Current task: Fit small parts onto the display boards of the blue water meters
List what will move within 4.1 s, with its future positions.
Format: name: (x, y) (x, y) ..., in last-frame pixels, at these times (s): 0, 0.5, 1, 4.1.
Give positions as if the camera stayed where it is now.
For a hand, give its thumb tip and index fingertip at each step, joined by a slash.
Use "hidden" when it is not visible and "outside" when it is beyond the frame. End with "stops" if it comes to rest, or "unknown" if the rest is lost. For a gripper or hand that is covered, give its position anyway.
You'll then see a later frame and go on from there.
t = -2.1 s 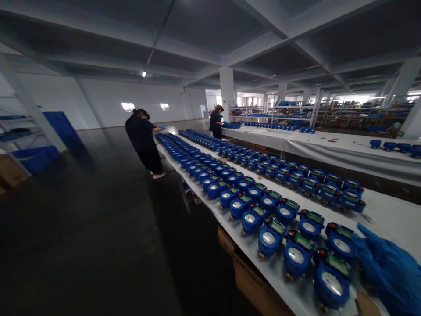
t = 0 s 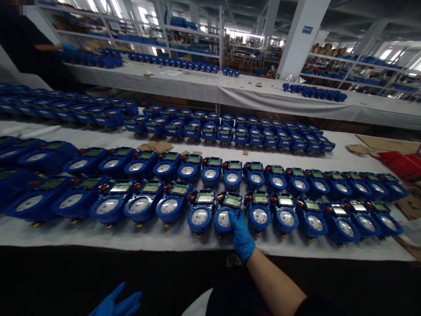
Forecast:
right hand: (231, 213)/(234, 204) (233, 209)/(233, 201) (233, 210)/(233, 202) (233, 163)/(228, 168)

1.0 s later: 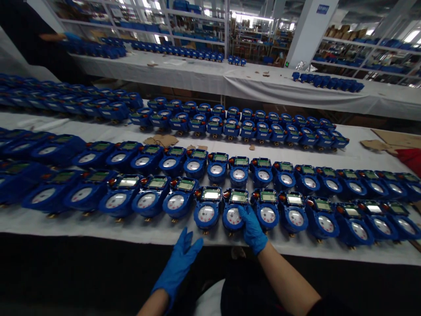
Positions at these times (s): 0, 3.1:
right hand: (240, 207)/(240, 198) (239, 159)/(234, 164)

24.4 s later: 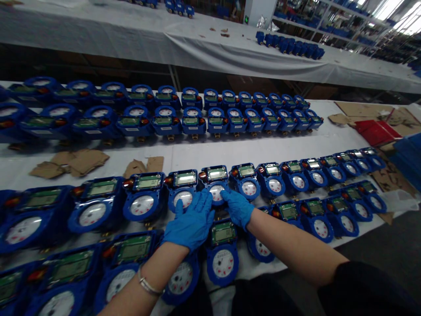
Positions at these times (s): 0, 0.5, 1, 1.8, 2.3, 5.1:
blue water meter with display board: (216, 186) (216, 186) (217, 186) (219, 185) (218, 186) (216, 196)
left hand: (208, 213)/(210, 196) (208, 215)/(210, 198) (208, 215)/(211, 200) (209, 214)/(214, 197) (207, 215)/(212, 198) (212, 233)/(213, 234)

